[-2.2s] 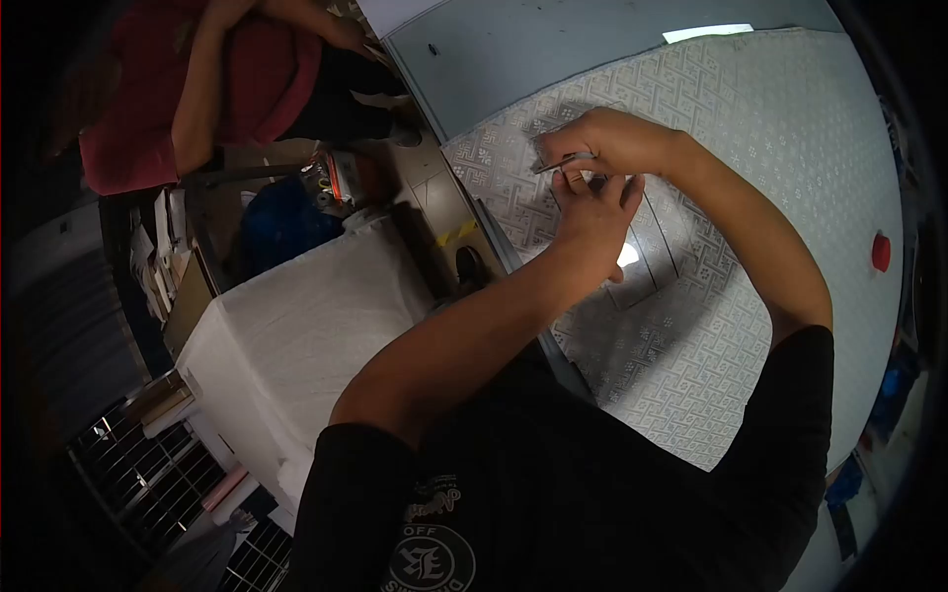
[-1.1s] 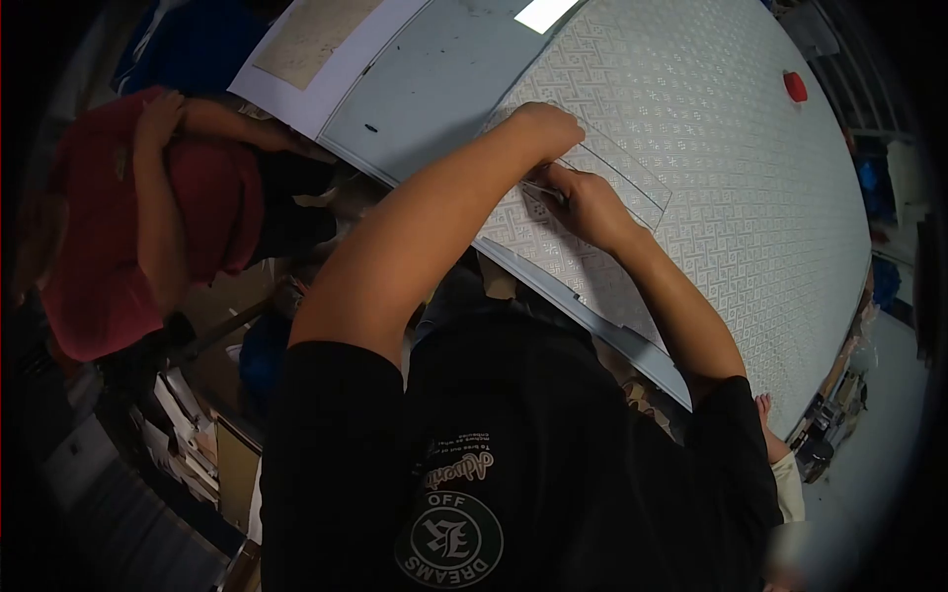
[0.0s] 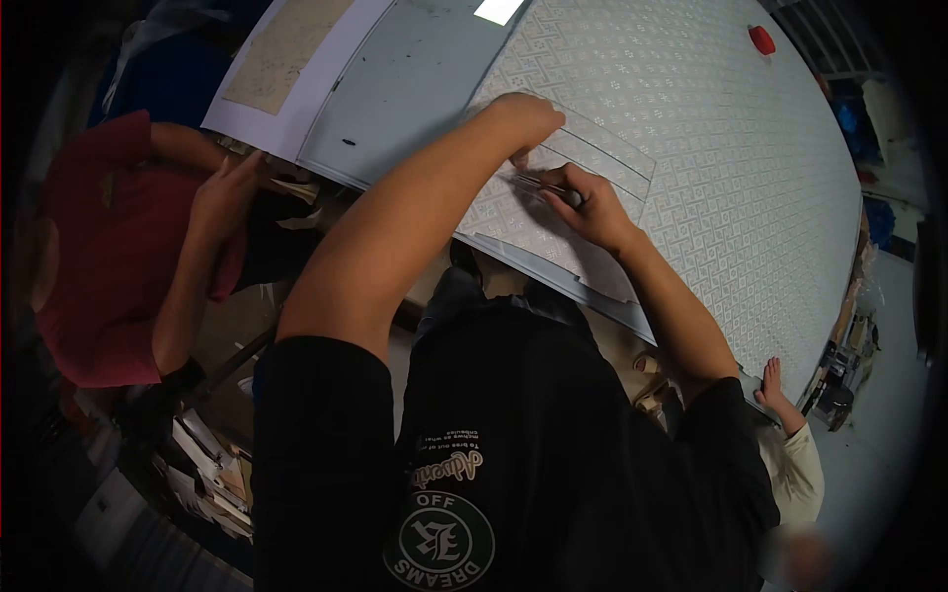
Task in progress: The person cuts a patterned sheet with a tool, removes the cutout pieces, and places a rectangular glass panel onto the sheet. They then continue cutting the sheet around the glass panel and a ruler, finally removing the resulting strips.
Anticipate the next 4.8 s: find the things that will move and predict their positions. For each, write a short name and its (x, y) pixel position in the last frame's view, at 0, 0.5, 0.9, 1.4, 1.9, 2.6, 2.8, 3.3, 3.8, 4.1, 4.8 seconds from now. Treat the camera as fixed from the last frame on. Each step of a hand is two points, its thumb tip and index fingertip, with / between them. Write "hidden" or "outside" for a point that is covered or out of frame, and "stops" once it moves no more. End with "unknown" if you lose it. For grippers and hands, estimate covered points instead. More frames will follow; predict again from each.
grey utility knife: (551, 188) (654, 243) (659, 246) (657, 247) (639, 241) (632, 239) (623, 236) (589, 221) (536, 193) (532, 191) (645, 255)
left hand: (524, 146)/(543, 134) (597, 204)/(585, 145) (600, 212)/(577, 138) (599, 212)/(577, 138) (595, 209)/(578, 139) (579, 197)/(557, 124) (578, 196)/(552, 118) (572, 193)/(552, 118) (527, 161)/(553, 120) (522, 157)/(556, 118) (621, 210)/(629, 160)
right hand: (544, 198)/(548, 185) (655, 253)/(654, 240) (658, 255)/(661, 242) (656, 254)/(662, 243) (632, 243)/(639, 238) (634, 248)/(637, 237) (630, 244)/(634, 235) (591, 226)/(592, 217) (538, 198)/(541, 189) (529, 194)/(533, 184) (640, 253)/(648, 254)

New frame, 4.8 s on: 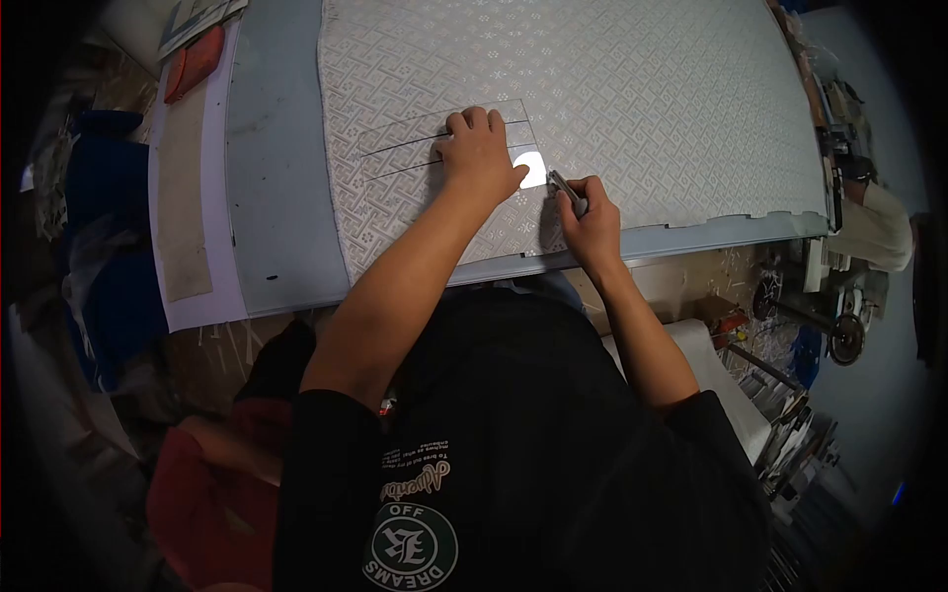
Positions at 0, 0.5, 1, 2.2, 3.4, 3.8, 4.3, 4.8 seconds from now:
grey utility knife: (567, 191) (567, 190) (554, 144) (672, 156) stops
clear rectangular panel with two lines: (450, 161) (450, 161) (450, 161) (613, 133) (604, 133) stops
rectangular patterned cutout piece: hidden hidden hidden (445, 160) (216, 170) (229, 172) stops
left hand: (518, 167)/(491, 118) (519, 170)/(490, 114) (517, 170)/(490, 114) (391, 157)/(372, 135) (295, 190)/(264, 177) (402, 196)/(361, 170) stops
right hand: (561, 193)/(570, 188) (562, 195)/(573, 190) (547, 145)/(555, 137) (662, 160)/(672, 142) stops

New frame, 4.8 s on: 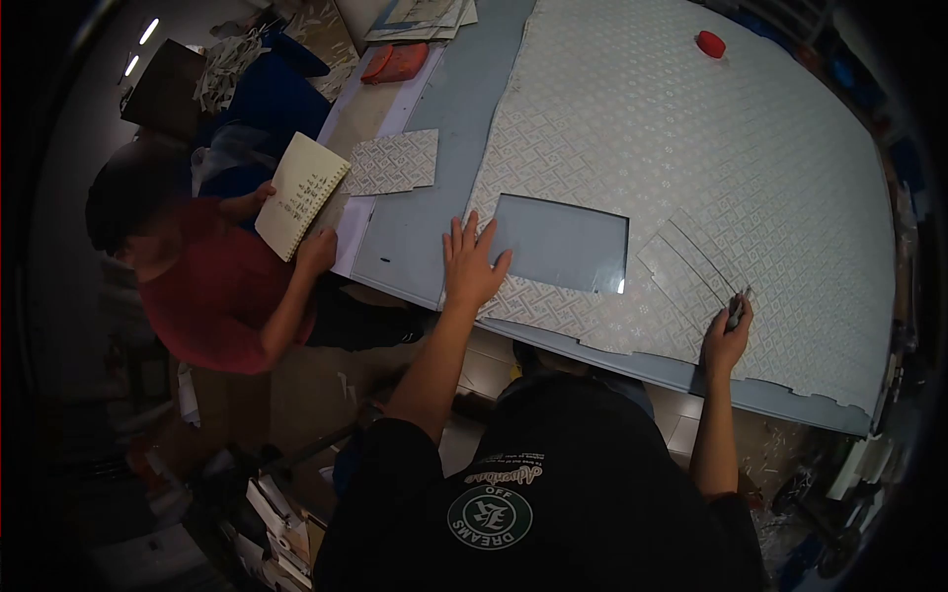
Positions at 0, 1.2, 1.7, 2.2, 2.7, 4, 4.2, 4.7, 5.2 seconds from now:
clear rectangular panel with two lines: (690, 269) (690, 269) (690, 269) (690, 269) (690, 269) (690, 269) (690, 269) (690, 269) (680, 294)
left hand: (508, 253)/(492, 222) (579, 319)/(557, 284) (607, 320)/(604, 289) (607, 322)/(604, 288) unknown

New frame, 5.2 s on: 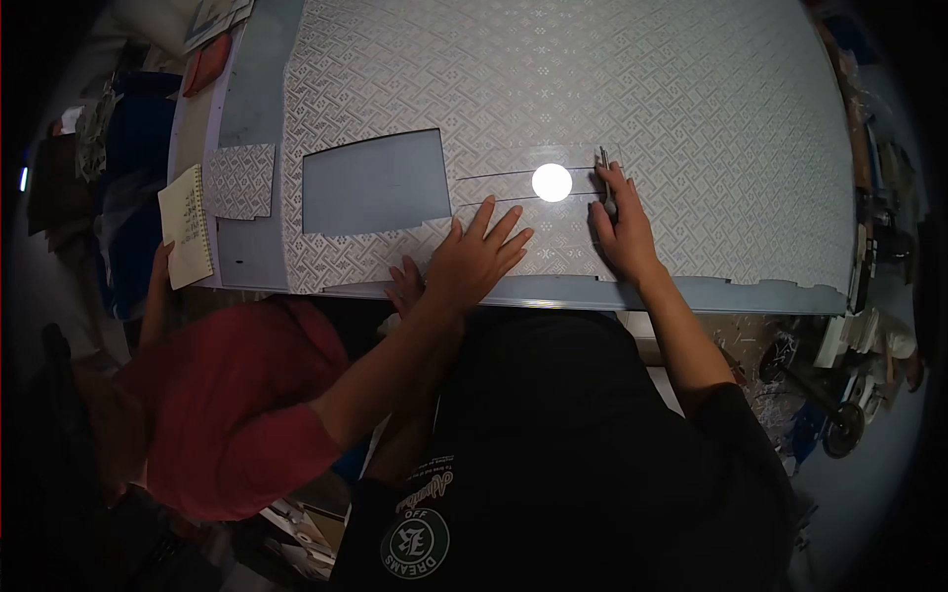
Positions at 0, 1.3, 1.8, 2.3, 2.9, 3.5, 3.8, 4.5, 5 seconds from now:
grey utility knife: (604, 175) (625, 192) (642, 190) (638, 184) (641, 177) stops
clear rectangular panel with two lines: (530, 197) (536, 181) stops
left hand: (489, 248)/(515, 223) (594, 260)/(596, 243) (554, 228)/(585, 211) (517, 390)/(513, 382) (529, 388)/(530, 387) (524, 400)/(525, 399) (519, 396)/(521, 394) (522, 393)/(522, 391) (527, 391)/(526, 386)
right hand: (597, 206)/(601, 169) (617, 221)/(622, 183) (630, 218)/(633, 185) (629, 221)/(628, 196) unknown

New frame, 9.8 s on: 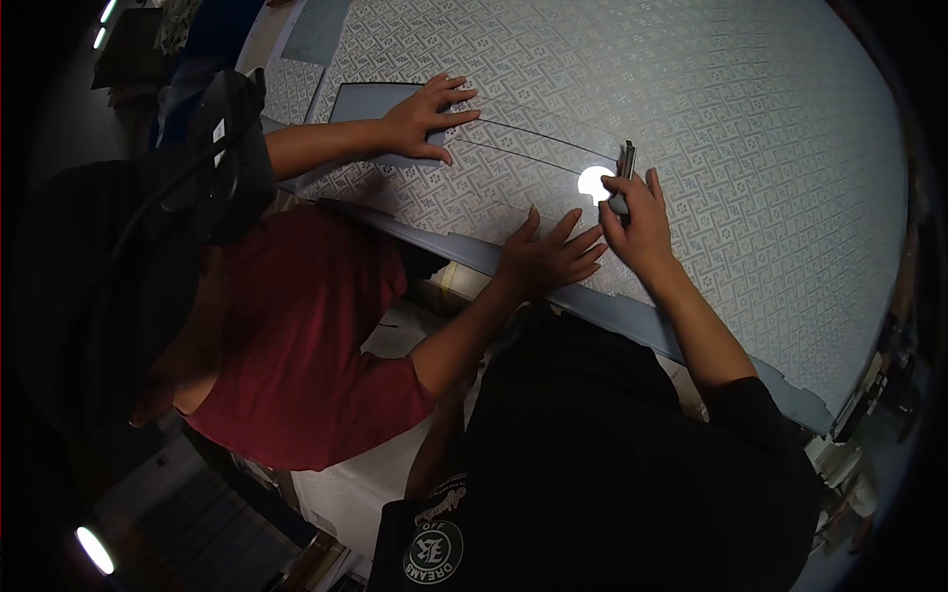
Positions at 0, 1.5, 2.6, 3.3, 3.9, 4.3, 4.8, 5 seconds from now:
grey utility knife: (624, 173) (614, 166) (621, 172) (652, 211) (650, 222) (651, 220) (657, 223) (658, 224)
right hand: (606, 205)/(609, 182) (608, 204)/(605, 177) (624, 199)/(608, 180) (629, 234)/(637, 201) (626, 235)/(645, 208) (626, 234)/(643, 207) (632, 238)/(645, 210) (635, 236)/(648, 213)

